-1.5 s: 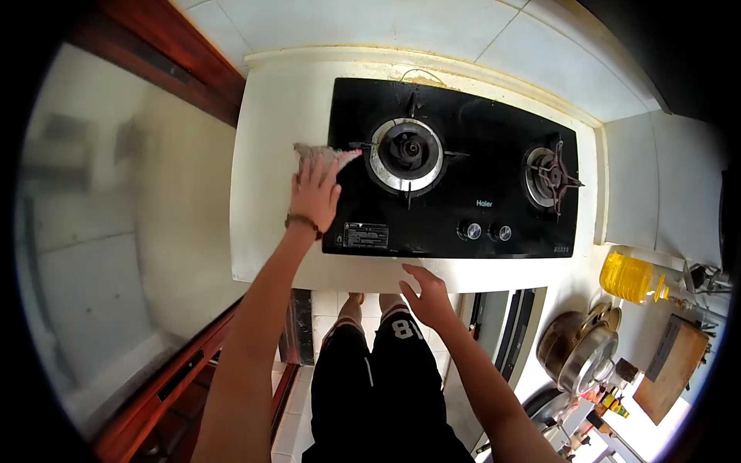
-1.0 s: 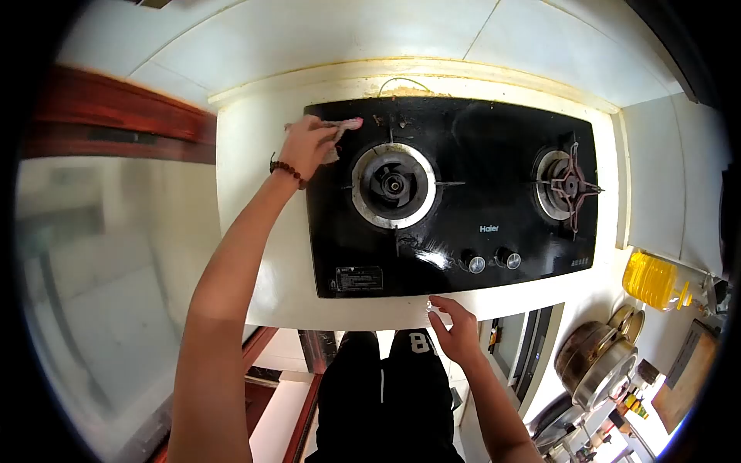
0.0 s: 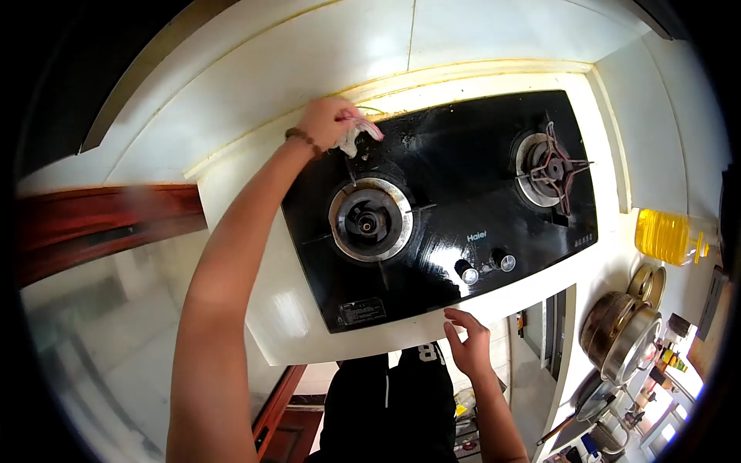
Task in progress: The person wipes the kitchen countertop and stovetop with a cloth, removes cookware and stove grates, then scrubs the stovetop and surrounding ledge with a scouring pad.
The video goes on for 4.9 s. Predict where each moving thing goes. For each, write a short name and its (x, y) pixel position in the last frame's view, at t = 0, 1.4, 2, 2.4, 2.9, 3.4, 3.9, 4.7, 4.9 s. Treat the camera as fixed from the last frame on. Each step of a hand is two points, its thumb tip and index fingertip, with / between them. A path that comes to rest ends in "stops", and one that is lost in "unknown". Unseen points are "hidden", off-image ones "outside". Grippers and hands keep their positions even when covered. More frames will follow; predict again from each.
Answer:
grey and pink cloth: (357, 131) (406, 229) (458, 287) (530, 404) outside outside (585, 438) (590, 431) (589, 431)
left hand: (352, 128)/(355, 120) (382, 244)/(390, 214) (441, 309)/(466, 272) (515, 414)/(533, 403) outside outside/(568, 462) (586, 437)/(590, 432) stops
right hand: (448, 324)/(448, 311) (462, 316)/(498, 263) (478, 349)/(497, 317) (526, 424)/(532, 410) outside outside (589, 443)/(592, 441) (597, 430)/(602, 426) (595, 432)/(600, 429)

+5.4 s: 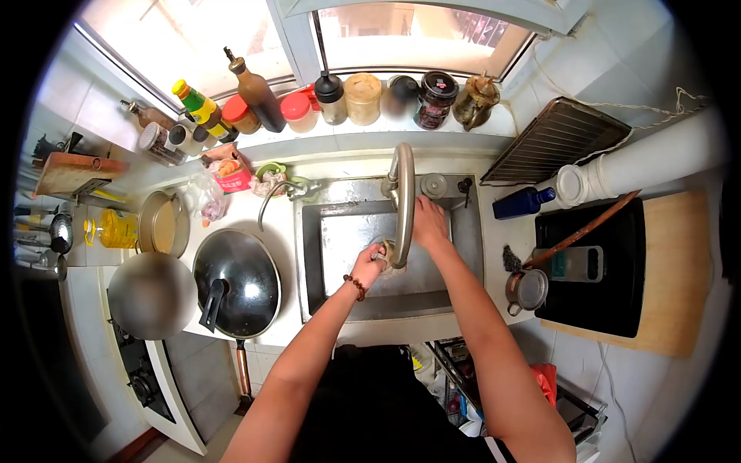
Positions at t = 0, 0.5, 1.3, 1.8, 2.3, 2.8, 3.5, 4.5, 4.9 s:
grey and pink cloth: (386, 253) (384, 249) (382, 252) (381, 267) (383, 270) (384, 274) (391, 259) stops
right hand: (416, 219)/(415, 200) (390, 243)/(388, 247) (385, 245)/(382, 245) (383, 234)/(378, 244) (377, 243)/(377, 247) (383, 231)/(379, 240) (391, 247)/(389, 246) (390, 247)/(390, 245) (380, 240)/(379, 244)

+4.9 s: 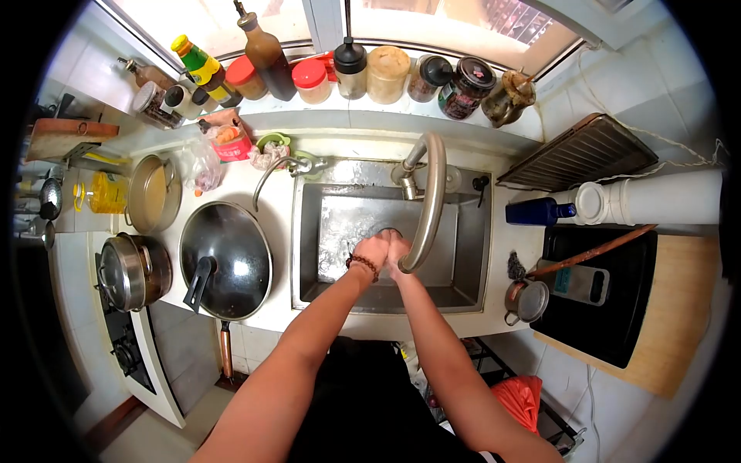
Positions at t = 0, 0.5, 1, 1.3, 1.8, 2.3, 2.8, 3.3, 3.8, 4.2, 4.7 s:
grey and pink cloth: (388, 251) (393, 243) (384, 256) (382, 252) (394, 266) (392, 272) (389, 248) (388, 251) (406, 247) (397, 244) (406, 266)
left hand: (384, 251)/(382, 238) (396, 257)/(390, 251) (383, 248)/(381, 243) (383, 254)/(377, 252) (398, 255)/(397, 243) (390, 255)/(386, 254) (390, 267)/(387, 236) (400, 263)/(399, 254) (419, 248)/(414, 241) (403, 234)/(397, 242) (420, 251)/(414, 260)
right hand: (384, 231)/(383, 234) (390, 233)/(388, 235) (386, 235)/(382, 235) (380, 234)/(384, 241) (395, 234)/(392, 234) (392, 233)/(390, 236) (394, 237)/(390, 237) (443, 176)/(434, 180) (414, 232)/(400, 232) (412, 232)/(395, 234) (509, 263)/(517, 257)

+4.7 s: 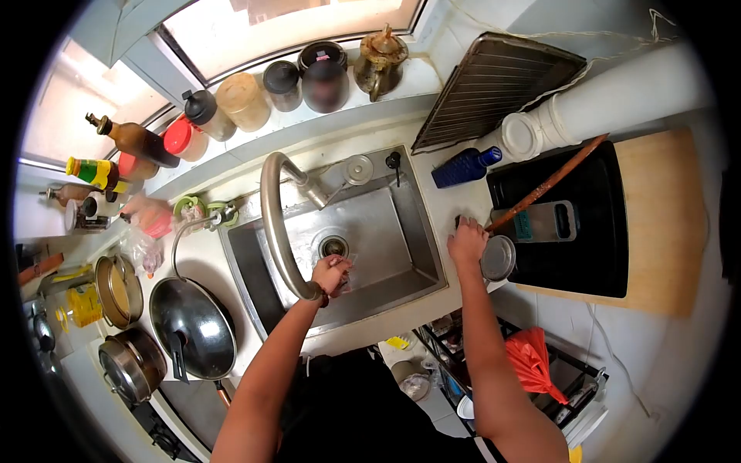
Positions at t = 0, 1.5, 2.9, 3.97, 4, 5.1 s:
grey and pink cloth: (343, 275) (365, 210) (386, 217) (388, 223) (387, 223) (272, 391)
steel wool scouring pad: (461, 223) (379, 206) (395, 198) (396, 200) (396, 200) (263, 349)
left hand: (350, 255)/(351, 266) (372, 213)/(370, 191) (387, 202)/(390, 197) (389, 206)/(392, 201) (388, 206)/(391, 201) (257, 372)/(257, 359)
right hand: (454, 230)/(460, 221) (387, 206)/(395, 197) (374, 132)/(380, 137) (374, 132)/(380, 142) (374, 132)/(379, 142) (269, 378)/(256, 351)

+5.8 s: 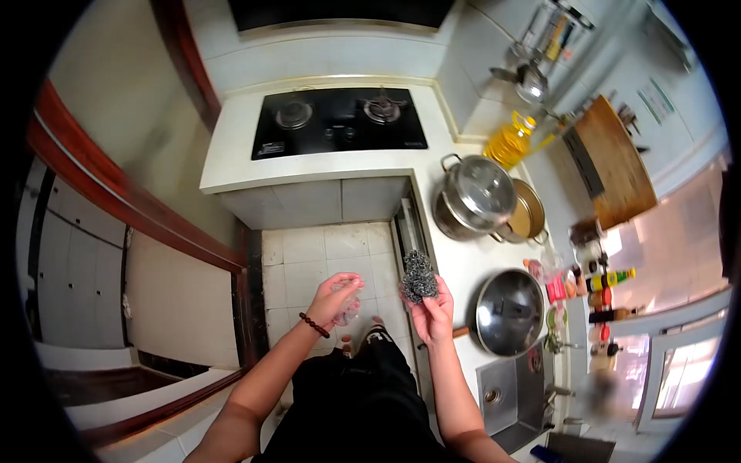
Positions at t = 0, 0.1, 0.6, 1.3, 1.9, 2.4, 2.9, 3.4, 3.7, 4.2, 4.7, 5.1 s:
grey and pink cloth: (346, 308) (325, 289) (259, 191) (281, 80) (311, 73) (272, 91) (268, 96) (264, 101) (255, 106) (243, 117) (243, 124) (255, 112)
steel wool scouring pad: (418, 277) (399, 255) (339, 138) (324, 82) (336, 87) (319, 88) (300, 94) (298, 90) (273, 105) (266, 107) (312, 90) (301, 93)
left hand: (356, 282)/(361, 281) (329, 262)/(334, 262) (256, 173)/(259, 178) (289, 71)/(285, 81) (314, 68)/(310, 74) (271, 82)/(271, 87) (267, 89)/(267, 93) (264, 93)/(264, 97) (261, 104)/(258, 104) (248, 116)/(245, 115) (247, 125)/(244, 120) (260, 113)/(256, 108)
right hand: (425, 296)/(425, 274) (407, 272)/(407, 252) (345, 144)/(345, 135) (324, 84)/(326, 81) (335, 90)/(338, 85) (320, 93)/(319, 92) (310, 94)/(305, 92) (303, 93)/(299, 92) (280, 103)/(279, 102) (274, 102)/(273, 102) (315, 89)/(315, 90) (307, 93)/(307, 92)

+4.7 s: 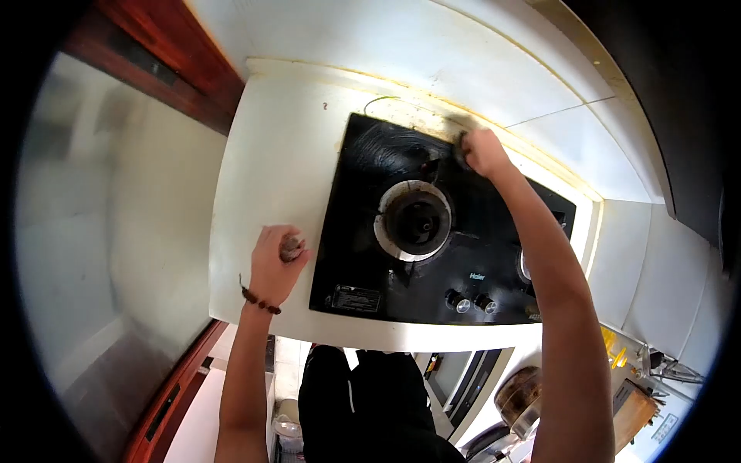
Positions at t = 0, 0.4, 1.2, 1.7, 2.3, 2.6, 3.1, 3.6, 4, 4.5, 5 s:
grey and pink cloth: (292, 247) (332, 243) (309, 241) (303, 248) (295, 253) (316, 237) (403, 252) (411, 258) (402, 266) (462, 307) (501, 303)
steel wool scouring pad: (462, 148) (439, 145) (424, 115) (449, 116) (501, 152) (421, 113) (519, 154) (508, 164) (507, 194) (538, 198) (503, 191)
left hand: (303, 250)/(294, 232) (344, 247)/(337, 228) (328, 241)/(317, 228) (321, 247)/(310, 235) (311, 252)/(301, 240) (337, 236)/(327, 227) (425, 253)/(415, 236) (430, 256)/(420, 241) (421, 264)/(414, 250) (474, 306)/(470, 293) (511, 301)/(506, 290)
right hand: (471, 155)/(467, 152) (451, 156)/(451, 149) (434, 125)/(436, 120) (450, 127)/(447, 118) (500, 152)/(502, 149) (434, 123)/(436, 120) (519, 160)/(519, 156) (506, 172)/(505, 172) (510, 205)/(508, 192) (542, 201)/(542, 197) (515, 195)/(519, 193)

